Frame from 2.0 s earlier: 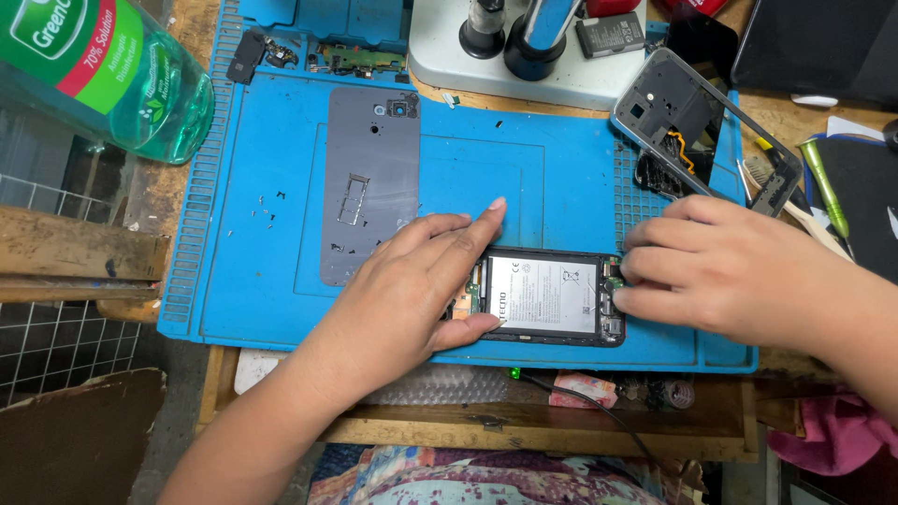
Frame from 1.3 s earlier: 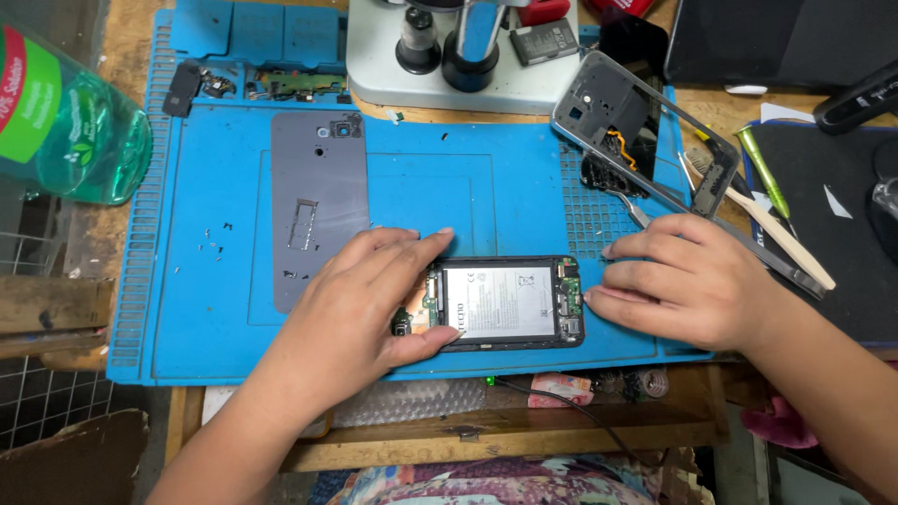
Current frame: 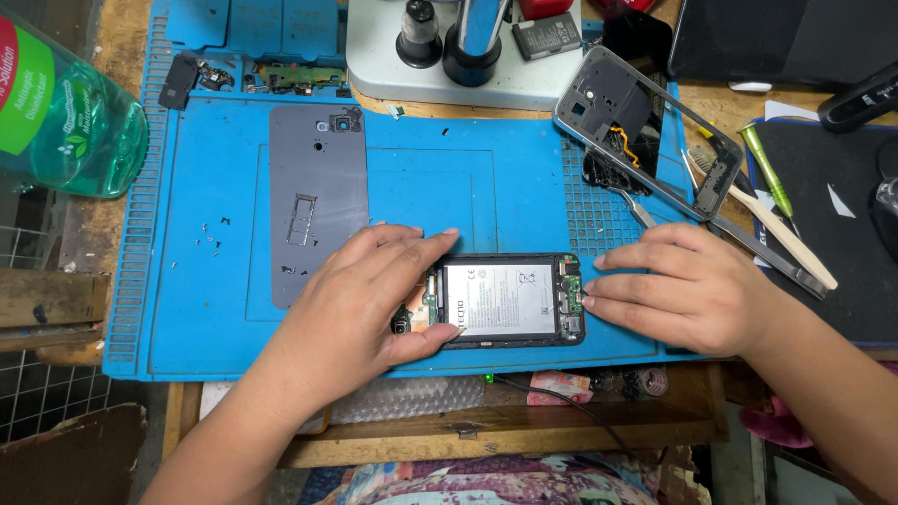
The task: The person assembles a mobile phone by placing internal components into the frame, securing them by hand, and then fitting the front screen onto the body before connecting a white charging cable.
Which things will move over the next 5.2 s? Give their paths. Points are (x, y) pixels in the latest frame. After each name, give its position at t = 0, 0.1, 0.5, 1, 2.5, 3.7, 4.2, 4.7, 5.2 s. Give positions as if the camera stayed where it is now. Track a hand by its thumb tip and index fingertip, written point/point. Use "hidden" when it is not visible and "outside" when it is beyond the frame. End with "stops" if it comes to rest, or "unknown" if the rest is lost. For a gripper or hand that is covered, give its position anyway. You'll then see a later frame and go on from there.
left hand: (453, 335)/(453, 232) (453, 335)/(452, 231) (453, 334)/(452, 231) (454, 336)/(453, 232) (449, 329)/(451, 234) (454, 333)/(454, 237) (449, 336)/(450, 243) (457, 348)/(450, 260) (455, 350)/(452, 262)
right hand: (615, 304)/(589, 293) (613, 305)/(589, 294) (617, 305)/(591, 294) (617, 308)/(594, 293) (620, 308)/(609, 296) (613, 307)/(590, 295) (610, 307)/(587, 291) (592, 274)/(584, 257) (604, 247)/(602, 231)

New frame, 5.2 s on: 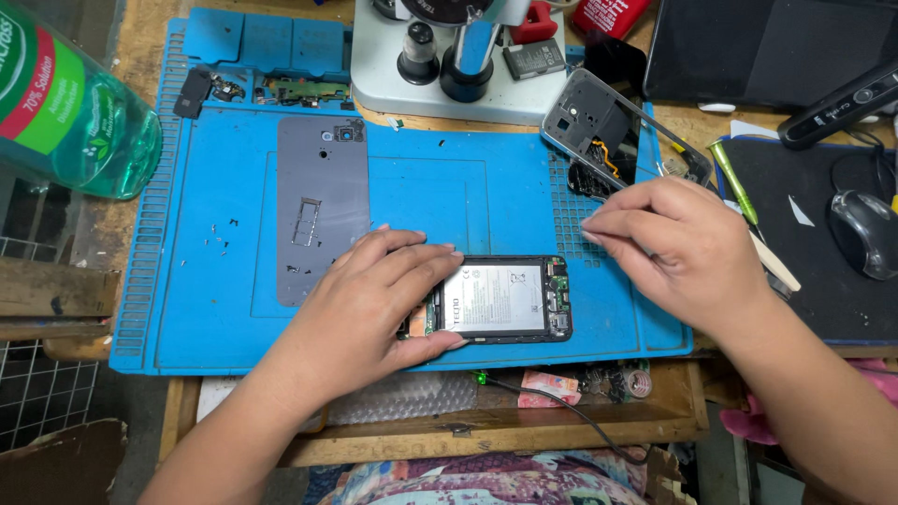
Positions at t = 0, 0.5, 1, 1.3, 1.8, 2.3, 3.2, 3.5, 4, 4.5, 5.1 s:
right hand: (594, 245)/(592, 230) (578, 270)/(567, 259) (583, 272)/(558, 261) (581, 273)/(556, 260) (583, 262)/(555, 257) (594, 259)/(561, 262) (600, 287)/(561, 273) (595, 299)/(569, 285) (587, 311)/(562, 300) (724, 229)/(734, 215) (792, 260)/(797, 251)

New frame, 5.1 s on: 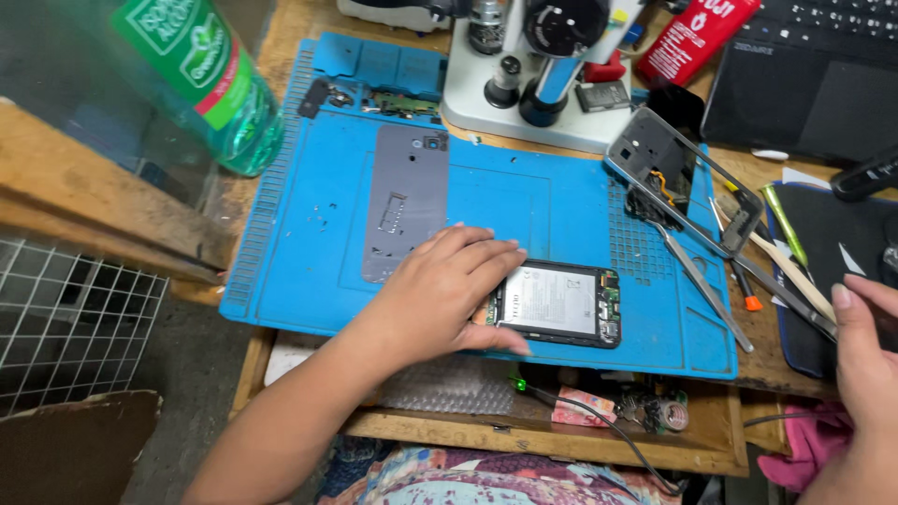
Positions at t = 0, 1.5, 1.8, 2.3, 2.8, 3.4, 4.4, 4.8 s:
grey phone midframe with orange flex cable: (685, 181) outside outside (849, 184) (565, 284) (545, 289) (529, 289) (518, 293)
left hand: (525, 342)/(519, 253) (515, 294)/(505, 276) (515, 293)/(506, 275) (506, 278)/(512, 258) (461, 244)/(448, 242) (478, 356)/(486, 224) (472, 335)/(490, 235) (469, 337)/(488, 239)
right hand: (842, 304)/(848, 296) outside/(853, 229) outside/(811, 233) (872, 322)/(765, 229) (631, 357)/(637, 260) (625, 351)/(623, 253) (513, 321)/(507, 303) (517, 324)/(502, 303)

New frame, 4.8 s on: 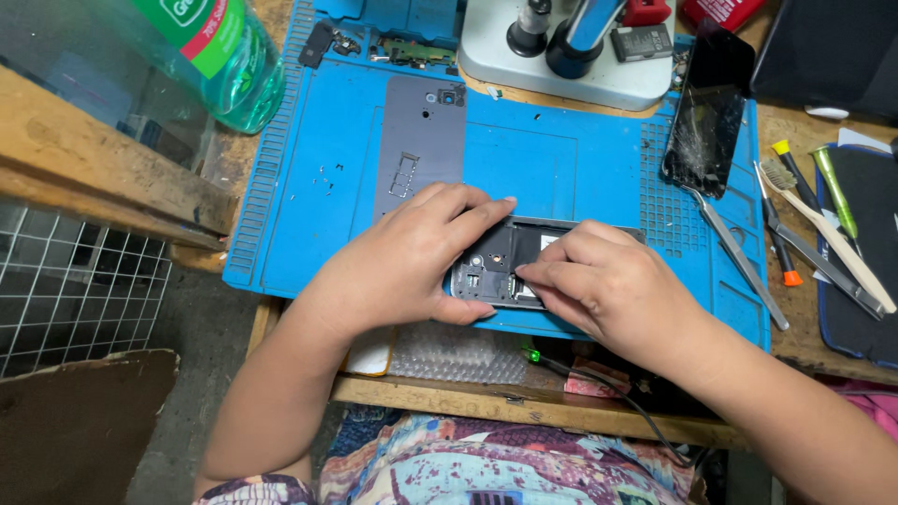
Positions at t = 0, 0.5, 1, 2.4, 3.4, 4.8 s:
grey phone midframe with orange flex cable: (544, 267) (534, 268) (538, 268) (531, 270) (527, 272) (525, 275)
left hand: (487, 312)/(510, 203) (486, 317)/(508, 203) (487, 316)/(508, 202) (476, 317)/(500, 207) (476, 328)/(499, 266) (475, 324)/(484, 293)
right hand: (539, 297)/(524, 275) (539, 294)/(528, 268) (538, 308)/(519, 285) (528, 299)/(520, 279) (522, 287)/(529, 274) (512, 286)/(530, 260)

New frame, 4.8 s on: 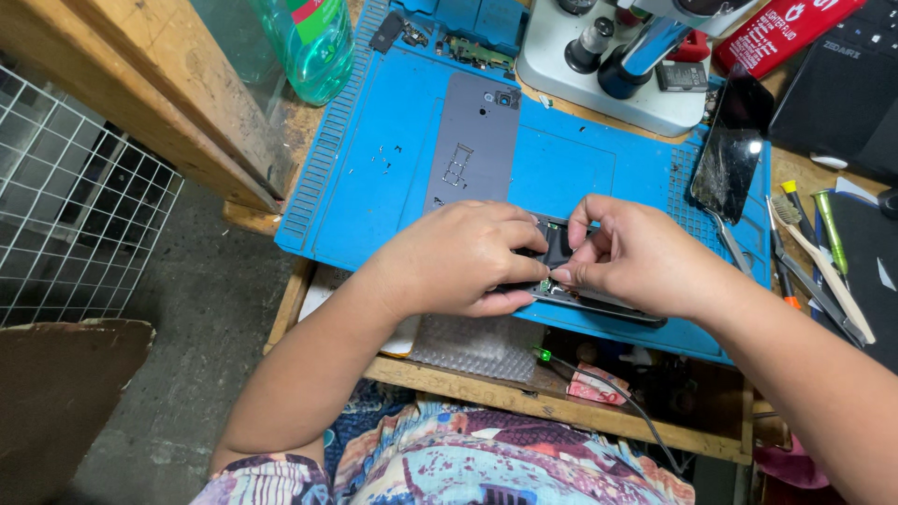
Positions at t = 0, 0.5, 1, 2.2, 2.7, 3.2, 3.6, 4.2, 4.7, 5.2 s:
left hand: (527, 304)/(538, 277) (530, 304)/(527, 281) (529, 304)/(532, 282) (550, 288)/(544, 277) (518, 286)/(528, 274) stops
right hand: (557, 279)/(575, 257) (559, 283)/(571, 269) (572, 280)/(570, 263) (573, 297)/(571, 279) (572, 303)/(560, 280) (574, 301)/(555, 278) (585, 305)/(553, 279) (591, 312)/(551, 277) (590, 310)/(548, 273) (582, 307)/(549, 278)

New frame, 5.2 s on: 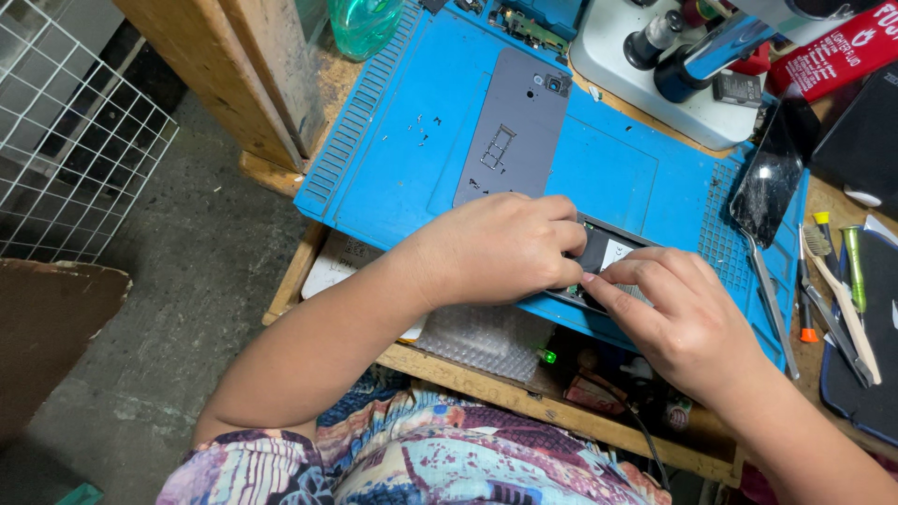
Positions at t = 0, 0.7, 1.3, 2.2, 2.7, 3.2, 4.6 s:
grey phone midframe with orange flex cable: (602, 269) (600, 267) (603, 270) (604, 264) (606, 270) (621, 270) (625, 276)
left hand: (559, 285)/(560, 276) (566, 287)/(565, 278) (554, 274)/(580, 262) (561, 280)/(570, 274) (555, 268)/(584, 258) (540, 311)/(592, 189) (550, 314)/(606, 191)
right hand: (617, 311)/(589, 276) (620, 314)/(589, 275) (620, 313)/(589, 278) (617, 307)/(591, 272) (623, 312)/(592, 276) (697, 296)/(719, 236) (660, 356)/(688, 258)

